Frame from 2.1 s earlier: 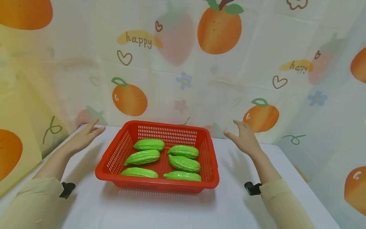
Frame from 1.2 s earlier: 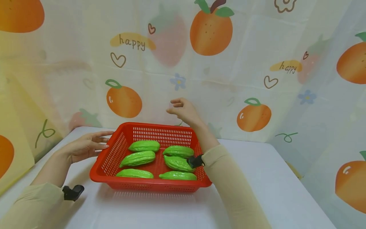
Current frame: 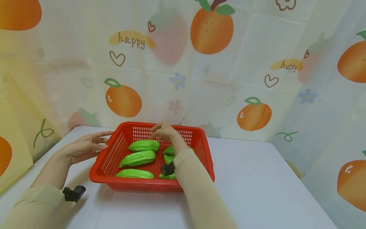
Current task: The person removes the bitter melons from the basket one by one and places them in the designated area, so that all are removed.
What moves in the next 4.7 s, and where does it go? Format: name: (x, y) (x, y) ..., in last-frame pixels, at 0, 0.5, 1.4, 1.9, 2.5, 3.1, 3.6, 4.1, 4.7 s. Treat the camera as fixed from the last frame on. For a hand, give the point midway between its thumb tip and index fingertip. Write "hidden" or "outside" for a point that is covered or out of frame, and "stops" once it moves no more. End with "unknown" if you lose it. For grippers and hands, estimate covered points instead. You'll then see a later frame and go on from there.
green bitter melon: (144, 146) (144, 146) (145, 146) (145, 144) (146, 140) (151, 129) (161, 119) (172, 114) (189, 110)
right hand: (147, 134) (147, 139) (149, 144) (148, 143) (149, 138) (155, 129) (164, 120) (174, 115) (190, 113)

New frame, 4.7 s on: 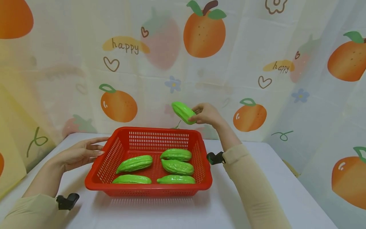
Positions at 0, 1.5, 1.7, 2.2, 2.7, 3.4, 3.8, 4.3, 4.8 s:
green bitter melon: (184, 113) (214, 131) (216, 135) (217, 142) (216, 148) (216, 151) stops
right hand: (186, 116) (213, 135) (215, 139) (215, 147) (215, 152) (214, 155) (215, 155) (216, 153) (218, 148)

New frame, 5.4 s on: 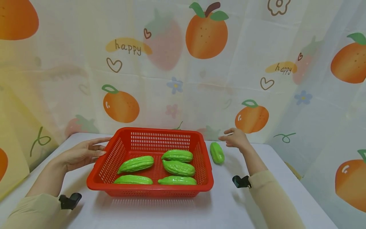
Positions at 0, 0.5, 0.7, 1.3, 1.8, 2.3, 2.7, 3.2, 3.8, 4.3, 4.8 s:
right hand: (218, 135) (209, 124) (204, 121) (182, 116) (164, 122) (150, 132) (143, 137) (138, 141) (139, 152) (141, 158) (141, 161)

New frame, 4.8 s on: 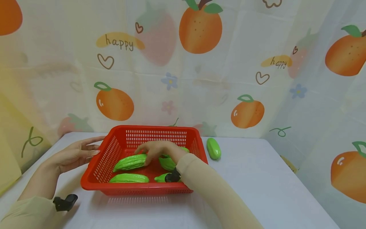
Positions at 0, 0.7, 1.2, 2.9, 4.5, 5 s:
green bitter melon: (132, 162) (133, 165) (133, 160) (143, 132) (171, 120) (183, 116)
right hand: (137, 160) (138, 162) (137, 158) (147, 133) (173, 122) (183, 120)

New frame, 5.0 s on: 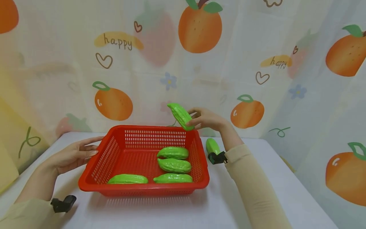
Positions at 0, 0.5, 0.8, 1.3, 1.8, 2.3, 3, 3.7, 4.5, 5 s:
green bitter melon: (182, 116) (195, 118) (204, 120) (215, 127) (221, 136) (225, 142) (228, 148) stops
right hand: (182, 120) (195, 121) (203, 124) (214, 130) (219, 138) (224, 144) (227, 150) stops

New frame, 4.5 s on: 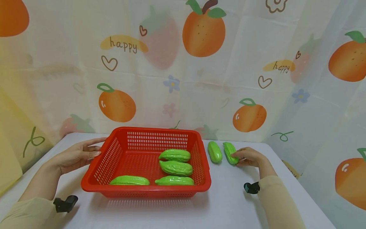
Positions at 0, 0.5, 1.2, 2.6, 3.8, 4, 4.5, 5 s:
right hand: (228, 155) (229, 155) (233, 149) (216, 126) (174, 118) (162, 122) (139, 136) (127, 151)

